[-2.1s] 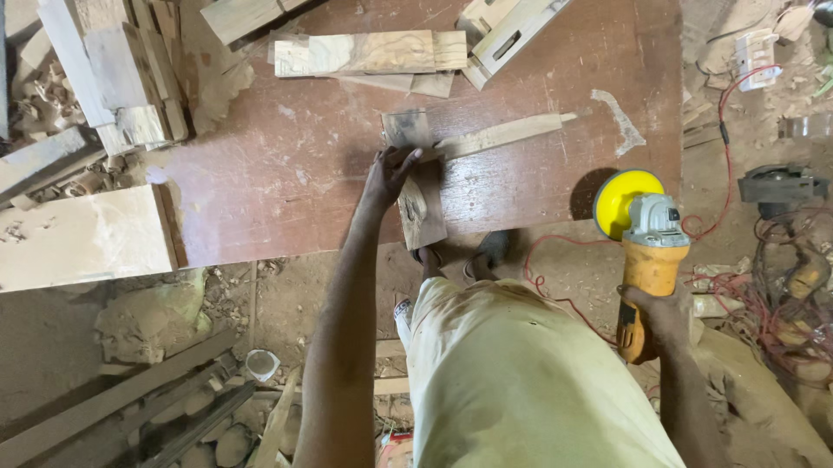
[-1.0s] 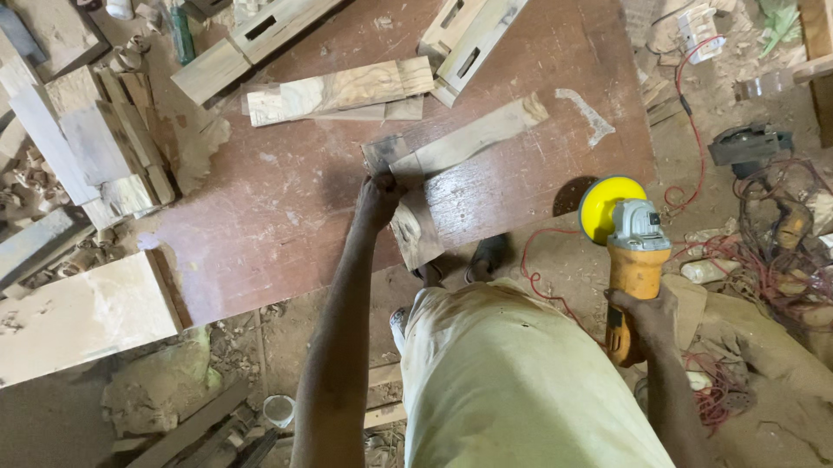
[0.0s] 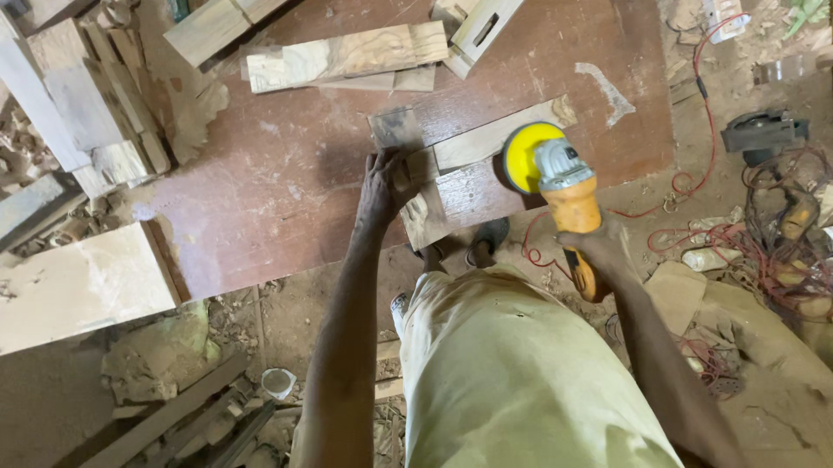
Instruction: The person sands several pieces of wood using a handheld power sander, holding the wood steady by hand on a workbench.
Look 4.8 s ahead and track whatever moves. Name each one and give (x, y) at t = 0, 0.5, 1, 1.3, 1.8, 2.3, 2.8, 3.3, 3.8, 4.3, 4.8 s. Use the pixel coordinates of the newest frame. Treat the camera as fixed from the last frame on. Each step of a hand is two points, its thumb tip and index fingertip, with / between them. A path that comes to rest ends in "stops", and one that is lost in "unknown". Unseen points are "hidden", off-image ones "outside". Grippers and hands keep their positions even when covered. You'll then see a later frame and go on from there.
orange power sander with yellow disc: (569, 199) (518, 195) (515, 197) (545, 191) (555, 185) (499, 191) (546, 179) (604, 164) (544, 180) (497, 188) (559, 165)
right hand: (562, 239)/(573, 221) (518, 236)/(525, 206) (515, 238)/(525, 207) (543, 229)/(550, 200) (553, 223)/(562, 196) (504, 230)/(514, 201) (546, 219)/(553, 195) (595, 203)/(607, 188) (545, 220)/(551, 191) (503, 229)/(513, 199) (556, 204)/(565, 180)

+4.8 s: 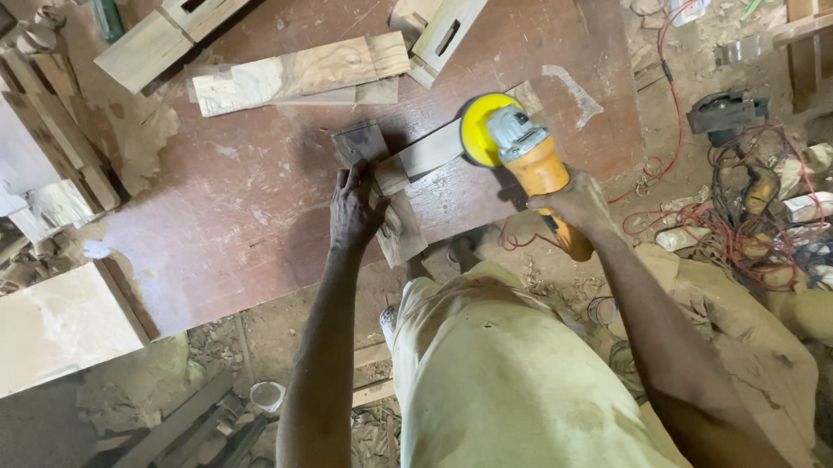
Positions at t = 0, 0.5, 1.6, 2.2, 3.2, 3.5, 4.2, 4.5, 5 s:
orange power sander with yellow disc: (532, 164) (565, 151) (551, 155) (510, 181) (493, 209) (492, 205) (509, 191) (492, 203) (550, 175)
pale wooden plank with tenon ends: (453, 140) (452, 135) (455, 131) stops
right hand: (531, 204)/(539, 178) (556, 194)/(565, 173) (546, 200)/(555, 176) (506, 224)/(514, 192) (492, 248)/(507, 215) (492, 246)/(507, 212) (511, 234)/(523, 200) (492, 243)/(506, 209) (548, 220)/(562, 187)

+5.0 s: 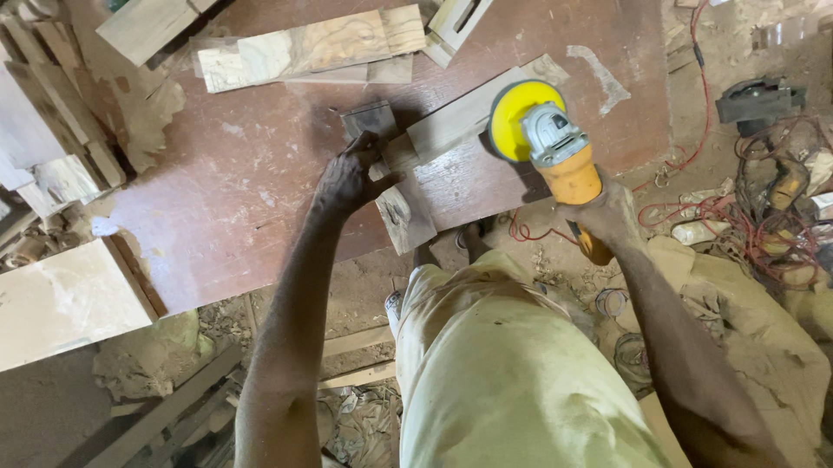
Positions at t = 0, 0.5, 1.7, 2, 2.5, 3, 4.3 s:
orange power sander with yellow disc: (564, 164) (560, 163) (586, 146) (623, 131) (668, 207) (670, 231) (645, 201)
pale wooden plank with tenon ends: (471, 113) (473, 118) (469, 116) (470, 115) (481, 109) (470, 106) (464, 132)
left hand: (403, 180)/(387, 150) (402, 179)/(387, 149) (399, 180)/(385, 142) (400, 181)/(384, 148) (430, 153)/(396, 114) (463, 133)/(429, 105) (402, 161)/(395, 154)
right hand: (559, 211)/(576, 177) (550, 211)/(566, 176) (578, 192)/(592, 166) (608, 180)/(619, 160) (639, 244)/(650, 231) (641, 267)/(646, 254) (623, 242)/(632, 225)

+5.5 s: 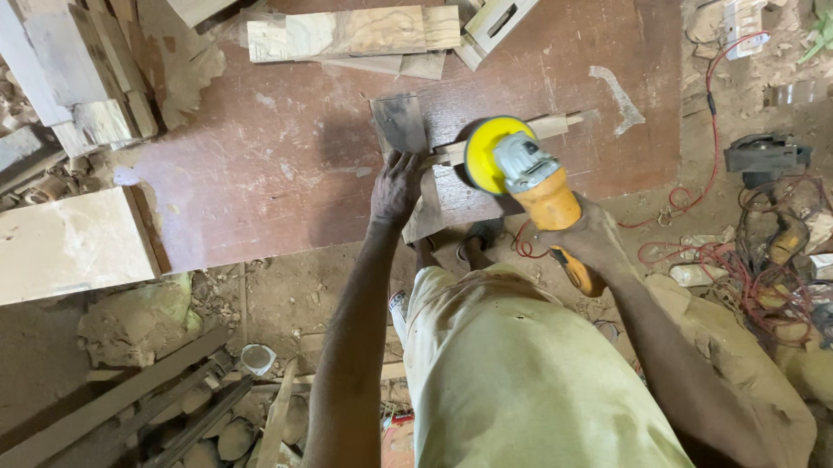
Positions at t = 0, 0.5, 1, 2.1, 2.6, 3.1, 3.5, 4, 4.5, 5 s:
orange power sander with yellow disc: (540, 192) (534, 193) (593, 171) (521, 189) (566, 178) (617, 156) (599, 165) (536, 183) (533, 186) (570, 183)
pale wooden plank with tenon ends: (484, 144) (491, 142) (495, 138) (494, 140) (486, 140) (508, 131) (493, 136) (492, 134) (491, 130) (471, 140)
left hand: (425, 168)/(427, 154) (423, 170)/(424, 153) (422, 169)/(425, 151) (425, 169)/(428, 155) (426, 166)/(428, 152) (429, 170)/(428, 155) (426, 169)/(426, 156) (426, 167)/(426, 152) (428, 167)/(426, 151) (410, 173)/(404, 162)
right hand: (542, 240)/(551, 212) (531, 238)/(543, 210) (586, 216)/(598, 197) (521, 238)/(533, 201) (566, 222)/(575, 196) (608, 199)/(618, 182) (590, 205)/(602, 185) (538, 228)/(546, 199) (535, 236)/(547, 203) (563, 234)/(576, 199)

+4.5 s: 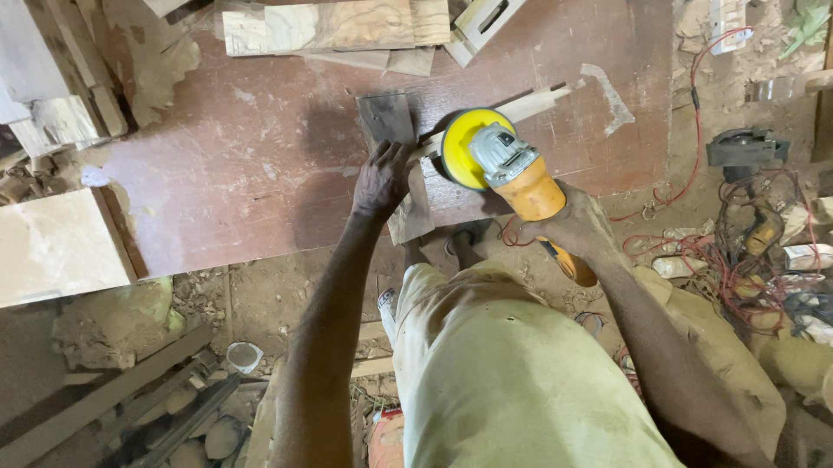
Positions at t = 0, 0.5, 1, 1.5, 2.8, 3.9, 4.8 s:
orange power sander with yellow disc: (522, 183) (559, 180) (518, 199) (529, 186) (535, 193) (502, 188) (594, 151)
pale wooden plank with tenon ends: (479, 125) (459, 135) (464, 144) (467, 145) (467, 139) (473, 134) (478, 119)
left hand: (414, 163)/(412, 146) (396, 169)/(390, 158) (395, 174)/(395, 159) (397, 174)/(398, 157) (396, 172)/(402, 153) (393, 171)/(402, 150) (388, 168)/(404, 143)
right hand: (524, 235)/(536, 200) (552, 232)/(565, 196) (518, 244)/(528, 212) (527, 233)/(539, 202) (526, 236)/(542, 209) (503, 235)/(518, 200) (578, 192)/(591, 180)

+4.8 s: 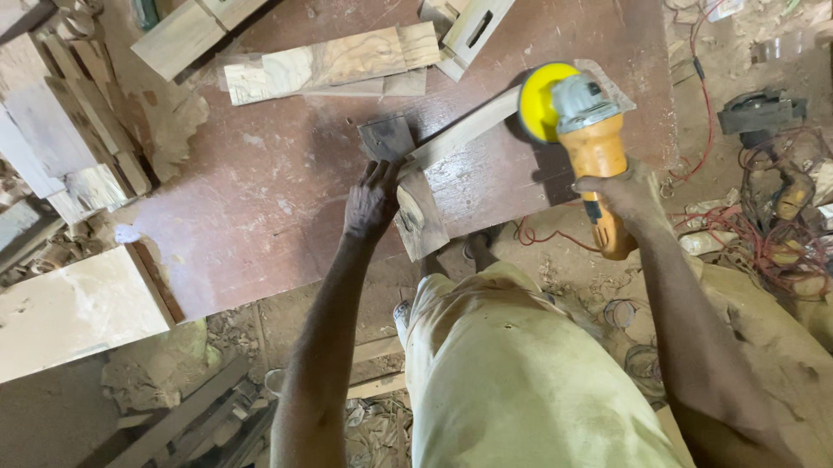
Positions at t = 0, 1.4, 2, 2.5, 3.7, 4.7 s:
orange power sander with yellow disc: (591, 143) (622, 222) (605, 217) (617, 216) (526, 209) (613, 170)
pale wooden plank with tenon ends: (471, 126) (476, 143) (478, 144) (483, 148) (482, 158) (490, 148)
left hand: (388, 183)/(401, 158) (427, 201)/(404, 160) (409, 188)/(397, 178) (413, 196)/(400, 187) (404, 192)/(402, 183) (403, 196)/(403, 182)
right hand: (579, 187)/(592, 173) (603, 262)/(614, 246) (590, 258)/(599, 246) (600, 259)/(604, 245) (528, 253)/(537, 221) (601, 217)/(611, 203)

